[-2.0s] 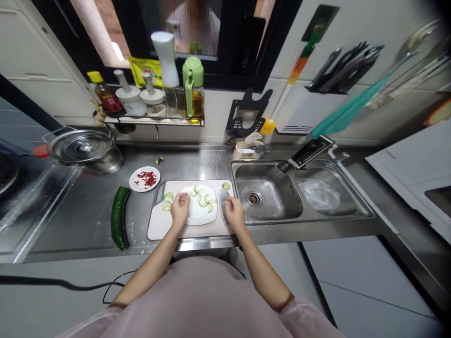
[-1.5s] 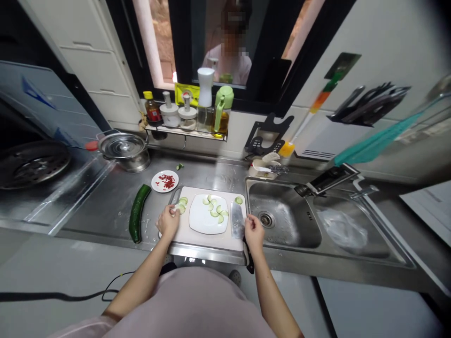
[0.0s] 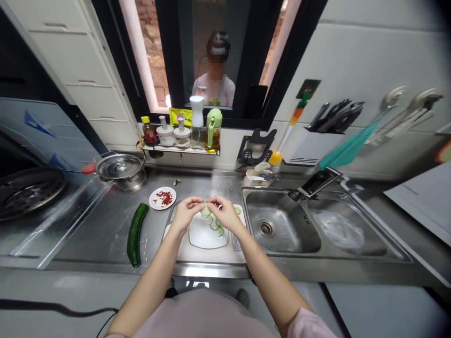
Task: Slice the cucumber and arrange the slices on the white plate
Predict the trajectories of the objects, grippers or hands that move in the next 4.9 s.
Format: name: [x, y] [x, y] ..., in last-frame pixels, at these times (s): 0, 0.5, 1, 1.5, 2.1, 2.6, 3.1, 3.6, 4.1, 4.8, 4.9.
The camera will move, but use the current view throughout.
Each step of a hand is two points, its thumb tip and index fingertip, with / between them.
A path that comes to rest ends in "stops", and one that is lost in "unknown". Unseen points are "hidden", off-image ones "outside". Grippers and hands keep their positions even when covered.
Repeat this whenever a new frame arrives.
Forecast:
thin cucumber slice: [205, 209] [209, 206] [206, 208] [206, 206] [206, 205] [206, 205] [206, 215] [207, 228] [207, 230] stops
left hand: [205, 205]/[202, 202] [204, 198]/[203, 198] [206, 203]/[202, 196] [207, 205]/[200, 194] [206, 205]/[199, 193] [207, 206]/[202, 197] [207, 218]/[204, 213] [208, 231]/[204, 227] [203, 234]/[204, 227] stops
right hand: [209, 204]/[207, 204] [214, 202]/[212, 203] [209, 209]/[207, 208] [210, 209]/[208, 210] [209, 208]/[209, 212] [210, 210]/[209, 213] [210, 222]/[210, 224] [209, 236]/[208, 237] [211, 237]/[209, 238] [211, 242]/[210, 241] [210, 242]/[210, 241]

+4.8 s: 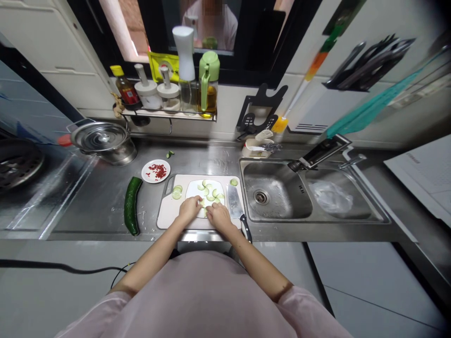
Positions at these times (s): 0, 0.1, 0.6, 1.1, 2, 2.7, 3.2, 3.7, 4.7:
thin cucumber slice: [176, 194] [176, 194] [176, 194] [176, 194] [176, 194] [176, 194] [178, 193] [208, 196] [201, 198]
left hand: [200, 205]/[202, 201] [200, 205]/[202, 201] [200, 206]/[201, 201] [200, 205]/[202, 201] [200, 203]/[201, 200] [177, 195]/[172, 195] [176, 194]/[176, 191] [207, 197]/[208, 197] [201, 194]/[198, 189]
right hand: [208, 212]/[208, 212] [207, 212]/[207, 211] [207, 213]/[207, 212] [207, 213]/[207, 213] [208, 211]/[208, 210] [217, 205]/[213, 205] [218, 204]/[214, 204] [211, 195]/[208, 197] [204, 197]/[203, 201]

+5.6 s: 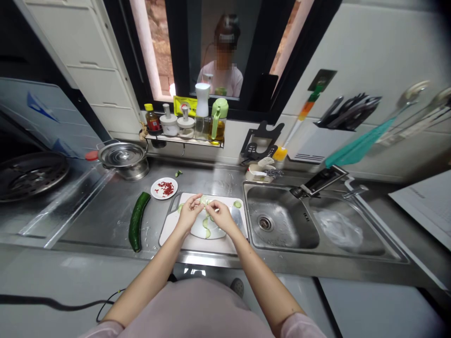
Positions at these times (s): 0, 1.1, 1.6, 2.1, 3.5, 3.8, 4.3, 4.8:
thin cucumber slice: [204, 202] [204, 213] [204, 222] [204, 224] stops
left hand: [205, 204]/[202, 195] [203, 214]/[199, 208] [202, 222]/[198, 218] [199, 227]/[198, 224] [200, 227]/[199, 226] [201, 226]/[201, 226] [183, 218]/[184, 216] [175, 215]/[174, 212]
right hand: [207, 206]/[208, 210] [207, 212]/[210, 214] [208, 219]/[209, 220] [208, 222]/[209, 223] [209, 224]/[209, 223] [210, 222]/[210, 222] [241, 213]/[239, 212] [235, 222]/[232, 222]

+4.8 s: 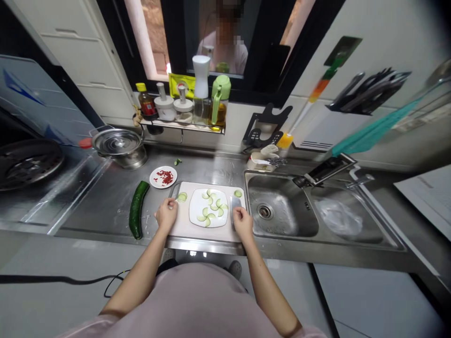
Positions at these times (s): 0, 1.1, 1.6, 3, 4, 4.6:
thin cucumber slice: [182, 198] hidden [203, 193] [199, 189] [196, 200] [197, 201]
right hand: [235, 211]/[233, 211] [225, 204]/[223, 204] [206, 190]/[204, 193] [203, 193]/[202, 196] [199, 203]/[197, 204] [199, 206]/[198, 205]

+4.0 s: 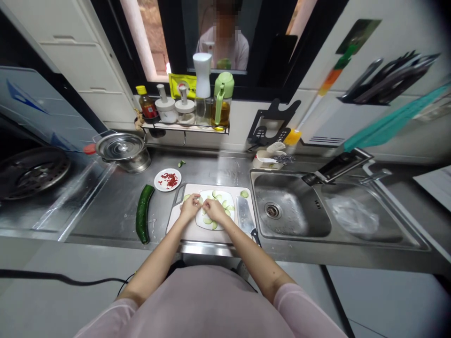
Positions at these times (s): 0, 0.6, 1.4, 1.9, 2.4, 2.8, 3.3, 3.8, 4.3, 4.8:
thin cucumber slice: [187, 197] [187, 197] [187, 197] [187, 197] [187, 197] [187, 197] [189, 198] [195, 190] [207, 187] [208, 186]
right hand: [205, 206]/[203, 207] [206, 208]/[204, 208] [205, 211]/[205, 209] [205, 211]/[205, 209] [216, 202]/[214, 199] [238, 203]/[235, 200] [239, 208]/[238, 205] [235, 199]/[234, 196] [211, 182]/[210, 183] [213, 184]/[211, 186]

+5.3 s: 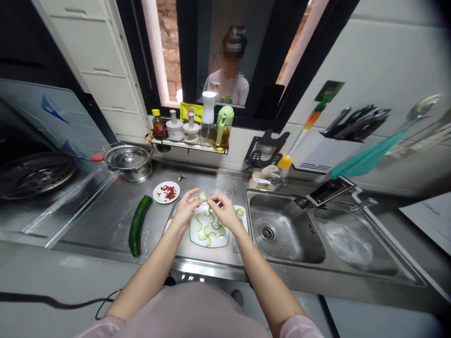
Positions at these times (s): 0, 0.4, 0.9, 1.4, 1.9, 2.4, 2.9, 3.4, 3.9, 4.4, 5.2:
thin cucumber slice: [203, 197] [200, 200] [199, 213] [198, 217] [198, 217] [199, 217] [199, 217] [199, 216] [199, 217] [201, 220] [201, 220]
left hand: [204, 199]/[200, 189] [202, 203]/[198, 193] [197, 214]/[193, 212] [193, 222]/[190, 221] [192, 222]/[190, 222] [193, 221]/[191, 218] [196, 221]/[195, 221] [196, 221]/[196, 221] [196, 221]/[196, 221] [196, 219]/[199, 219] [195, 217]/[200, 216]
right hand: [209, 201]/[208, 204] [206, 202]/[206, 205] [203, 213]/[204, 214] [201, 219]/[202, 219] [201, 220]/[202, 220] [202, 220]/[202, 219] [202, 219]/[202, 217] [202, 217]/[202, 217] [203, 218]/[203, 217] [221, 210]/[219, 212] [240, 223]/[239, 226]

